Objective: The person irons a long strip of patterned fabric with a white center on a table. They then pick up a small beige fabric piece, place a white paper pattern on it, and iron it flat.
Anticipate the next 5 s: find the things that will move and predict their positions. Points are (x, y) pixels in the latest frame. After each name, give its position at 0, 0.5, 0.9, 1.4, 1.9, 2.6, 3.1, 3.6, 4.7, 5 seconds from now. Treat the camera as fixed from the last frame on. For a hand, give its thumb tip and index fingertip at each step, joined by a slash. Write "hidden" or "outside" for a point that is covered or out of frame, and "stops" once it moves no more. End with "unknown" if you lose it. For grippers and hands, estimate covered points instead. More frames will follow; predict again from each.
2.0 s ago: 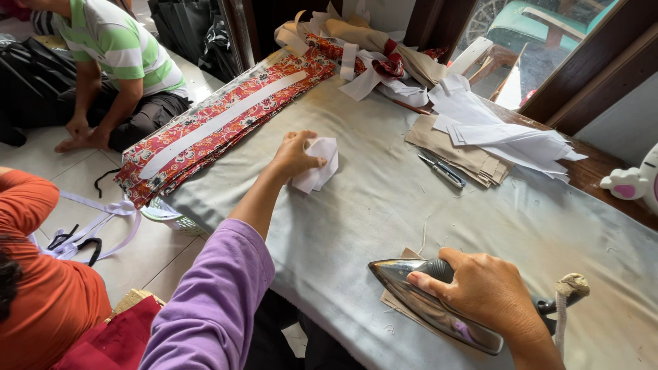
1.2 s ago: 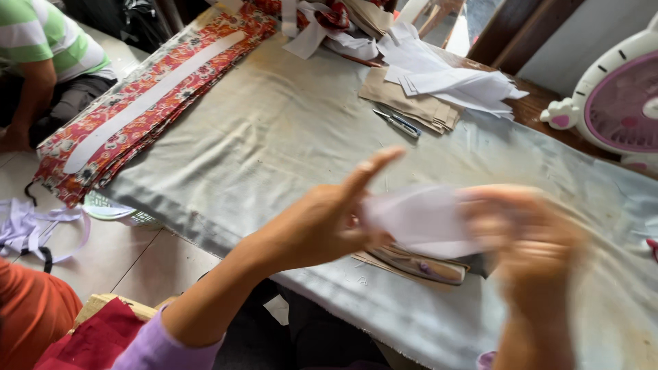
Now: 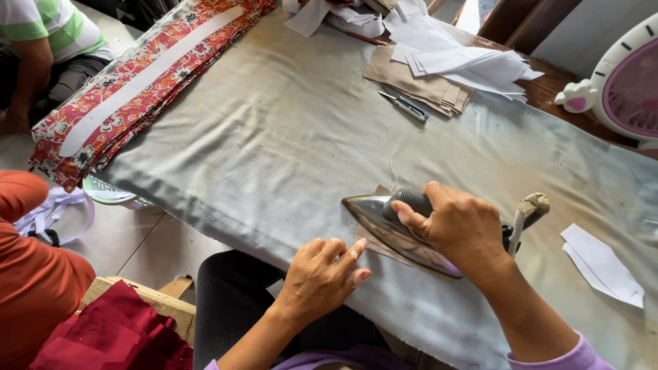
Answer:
clothes iron: (411, 230) (449, 239) (440, 244) (413, 205) (479, 214) (539, 219) (495, 212) (577, 134) (548, 157) (565, 153)
beige fabric piece with white pattern: (396, 236) (396, 236) (396, 236) (396, 236) (396, 236) (396, 236) (396, 236) (411, 239) (255, 158) (255, 158)
left hand: (371, 276)/(364, 247) (368, 266)/(367, 248) (358, 265)/(358, 252) (349, 264)/(347, 254) (343, 241)/(344, 236) (339, 201)/(343, 195) (362, 231)/(356, 192) (380, 213)/(370, 204) (345, 134)/(348, 123) (408, 126)/(419, 118)
right hand: (400, 214)/(441, 219) (425, 224)/(470, 234) (424, 229)/(459, 244) (421, 208)/(453, 237) (430, 216)/(461, 239) (424, 218)/(451, 229) (432, 186)/(453, 208) (480, 164)/(513, 151) (491, 193)/(507, 185) (502, 187)/(517, 177)

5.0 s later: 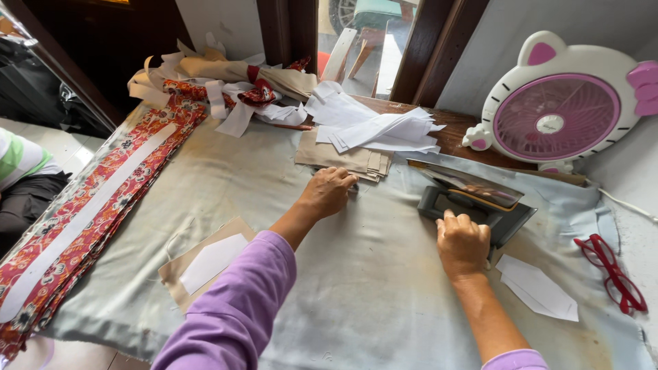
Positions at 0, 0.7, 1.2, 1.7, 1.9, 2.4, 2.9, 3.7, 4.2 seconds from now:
thread snips: (347, 184) (257, 167) stops
plain beige fabric piece: hidden hidden (347, 156) (369, 270) (378, 311) (382, 320) (392, 330) (379, 320) (380, 315)
left hand: (347, 196)/(355, 188) (354, 176)/(355, 164) (357, 164)/(359, 163) (376, 289)/(376, 291) (388, 332)/(394, 337) (409, 343)/(402, 346) (357, 317)/(365, 304) (345, 295)/(341, 287) (343, 296)/(342, 280)
right hand: (442, 230)/(451, 220) (442, 229)/(451, 218) (442, 230)/(450, 218) (436, 263)/(442, 245) (443, 330)/(439, 314) (421, 348)/(421, 326) (443, 334)/(441, 330) (419, 316)/(430, 311) (496, 304)/(497, 300)

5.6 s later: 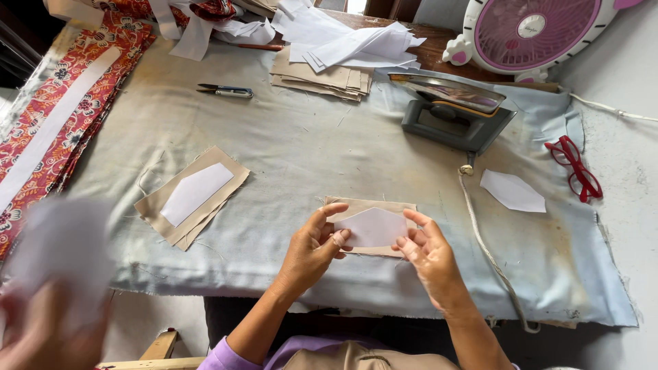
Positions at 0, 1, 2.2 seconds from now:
single white pattern piece: (371, 228) (388, 245) (446, 223)
second stack of white pattern pieces: hidden (285, 165) (444, 215)
left hand: (348, 238)/(348, 214) (355, 243)/(360, 234) (382, 249)/(391, 215)
right hand: (401, 247)/(405, 221) (415, 248)/(418, 233) (485, 227)/(484, 219)

